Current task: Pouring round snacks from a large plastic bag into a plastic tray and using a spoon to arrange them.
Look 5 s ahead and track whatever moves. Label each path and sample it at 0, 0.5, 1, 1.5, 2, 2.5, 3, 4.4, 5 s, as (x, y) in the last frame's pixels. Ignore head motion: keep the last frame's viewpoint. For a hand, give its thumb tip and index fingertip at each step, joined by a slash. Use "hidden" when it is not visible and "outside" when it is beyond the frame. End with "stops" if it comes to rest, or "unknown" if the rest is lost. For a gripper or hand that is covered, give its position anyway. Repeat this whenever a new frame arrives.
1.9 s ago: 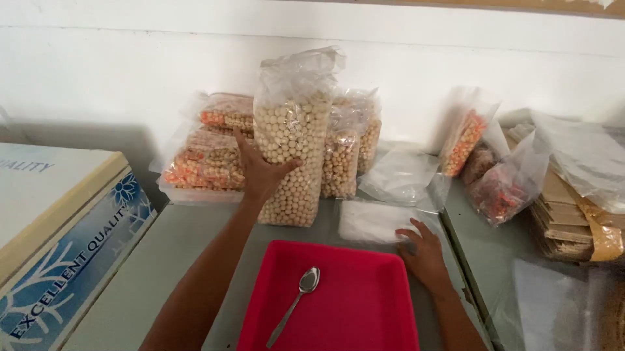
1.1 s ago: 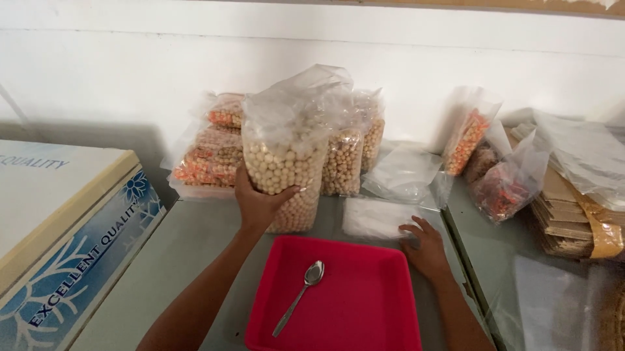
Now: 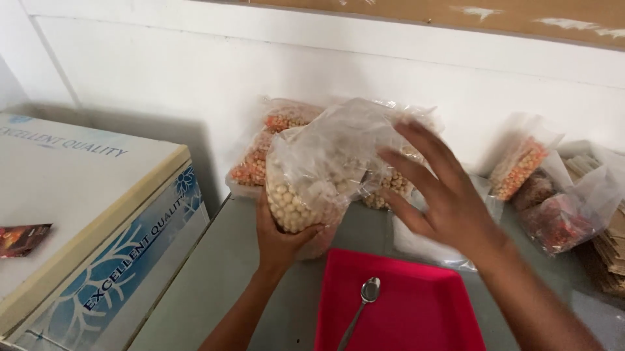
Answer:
large clear bag of pale round snacks: (314, 175) (321, 163) (314, 153) (331, 160) (328, 167) (330, 163) (325, 169) (321, 164) (322, 175)
left hand: (320, 227)/(268, 184) (320, 237)/(268, 188) (318, 235)/(265, 184) (320, 241)/(268, 190) (320, 244)/(266, 195) (319, 242)/(268, 194) (319, 245)/(263, 197) (310, 240)/(253, 205) (316, 236)/(255, 205)
right hand: (383, 192)/(382, 153) (338, 39)/(329, 42) (334, 114)/(332, 103) (410, 164)/(393, 177) (334, 179)/(323, 166) (375, 140)/(356, 130) (400, 123)/(377, 115) (436, 121)/(388, 144) (385, 163)/(385, 170)

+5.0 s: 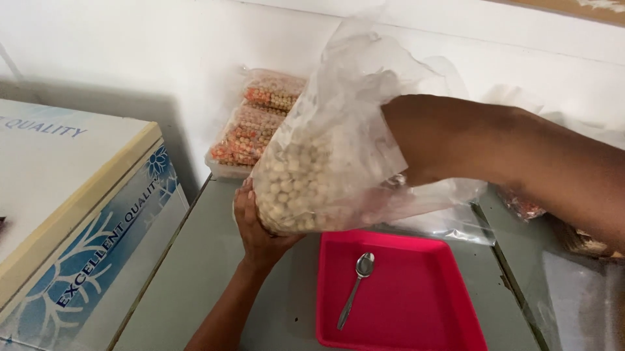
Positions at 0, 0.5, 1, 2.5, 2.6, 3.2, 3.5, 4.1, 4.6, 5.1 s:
large clear bag of pale round snacks: (327, 156) (329, 162) (334, 159) (305, 193) (312, 194) (347, 192) (342, 183) (317, 175) (313, 185) (311, 190)
metal spoon: (356, 286) (356, 286) (356, 286) hidden (443, 205) hidden hidden hidden hidden hidden
left hand: (316, 219)/(250, 191) (314, 221)/(252, 193) (312, 223)/(253, 194) (270, 213)/(229, 206) (271, 209)/(231, 203) (303, 217)/(287, 212) (306, 217)/(286, 200) (286, 207)/(276, 200) (283, 211)/(286, 207) (279, 211)/(280, 205)
right hand: (406, 142)/(406, 150) (418, 169)/(388, 166) (442, 283)/(420, 257) unknown

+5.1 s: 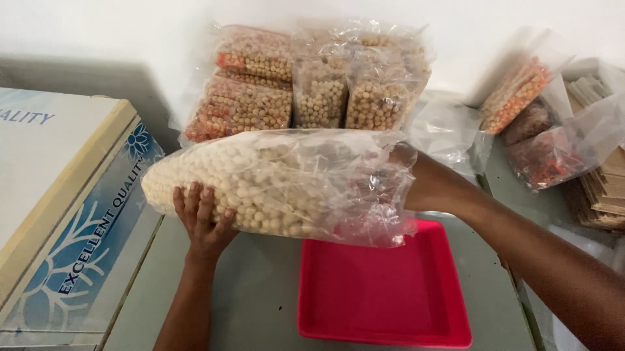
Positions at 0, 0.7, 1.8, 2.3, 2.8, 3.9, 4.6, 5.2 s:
large clear bag of pale round snacks: (278, 185) (266, 171) (274, 207) (274, 208) (278, 210) (271, 212) stops
metal spoon: hidden (414, 158) (472, 205) hidden hidden hidden hidden (427, 264)
left hand: (247, 207)/(238, 211) (245, 207)/(189, 202) (242, 226)/(200, 216) (251, 221)/(230, 216) (248, 217)/(237, 220) (256, 226)/(236, 221) (261, 227)/(241, 223) (255, 227)/(243, 222)
right hand: (383, 191)/(378, 186) (436, 164)/(428, 149) (491, 214)/(484, 217) (370, 235)/(353, 232) (412, 242)/(424, 254) (418, 246)/(414, 254) (424, 263)/(420, 271) (463, 256)/(438, 263)

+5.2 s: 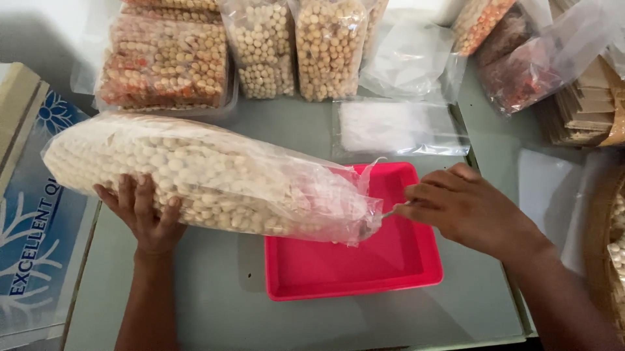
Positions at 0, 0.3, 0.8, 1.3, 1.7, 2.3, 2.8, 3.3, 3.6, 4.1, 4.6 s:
metal spoon: (391, 213) (402, 208) (415, 177) (368, 198) (330, 217) (383, 214) (390, 207) (409, 228) (399, 218) (409, 228) (394, 222)
left hand: (197, 198)/(175, 197) (196, 196)/(172, 197) (199, 192)/(160, 196) (203, 197)/(166, 193) (198, 192)/(166, 194) (195, 191)/(171, 193) (196, 188)/(168, 194) stops
right hand: (428, 199)/(402, 211) (453, 195)/(414, 205) (436, 187)/(432, 193) (372, 225)/(395, 220) (359, 233)/(375, 237) (389, 230)/(418, 223) (428, 219)/(395, 203) (438, 230)/(416, 230) (429, 220)/(401, 214) (442, 227)/(418, 231) (393, 229)/(378, 213)

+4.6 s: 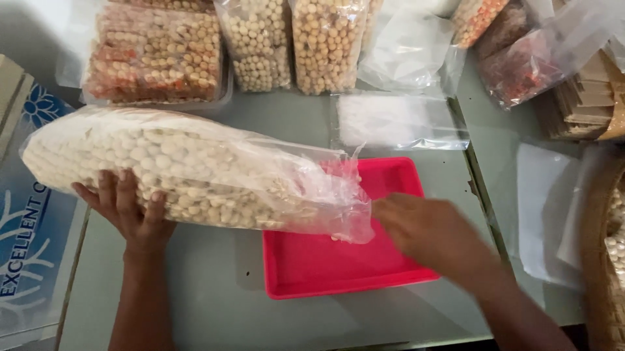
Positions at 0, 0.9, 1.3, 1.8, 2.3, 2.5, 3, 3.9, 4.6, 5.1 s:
metal spoon: (395, 219) (368, 209) (411, 219) (384, 238) (344, 231) (345, 227) (368, 216) (411, 224) (346, 227) (393, 225)
left hand: (190, 188)/(157, 192) (190, 194)/(159, 190) (194, 195)/(162, 194) (186, 196)/(162, 192) (186, 195)/(165, 192) (178, 189)/(172, 192) (185, 186)/(179, 187) (182, 191)/(174, 184) (181, 187)/(171, 184) (194, 191)/(175, 180)
right hand: (394, 226)/(378, 210) (381, 211)/(371, 209) (432, 223)/(419, 221) (403, 245)/(392, 237) (342, 229)/(343, 230) (337, 225)/(331, 216) (369, 224)/(352, 223) (429, 228)/(415, 223) (337, 225)/(330, 219) (406, 227)/(391, 222)

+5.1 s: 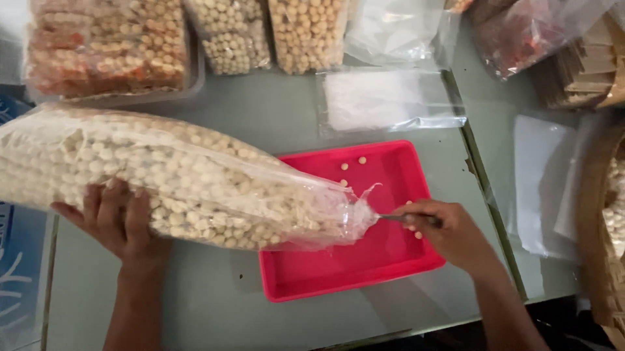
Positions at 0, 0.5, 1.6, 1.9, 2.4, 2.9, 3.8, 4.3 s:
metal spoon: (393, 216) (400, 224) (374, 219) (415, 223) (370, 219) (377, 218) (389, 215) hidden
left hand: (170, 198)/(145, 189) (178, 197)/(146, 193) (148, 193)/(143, 196) (156, 197)/(148, 193) (169, 190)/(150, 192) (175, 193)/(147, 193) (169, 189)/(151, 189) (163, 190)/(149, 191)
right hand: (407, 218)/(391, 213) (421, 235)/(404, 222) (376, 228)/(370, 220) (424, 233)/(419, 222) (387, 238)/(373, 234) (331, 223)/(320, 218) (429, 220)/(396, 217) (368, 222)/(368, 234)

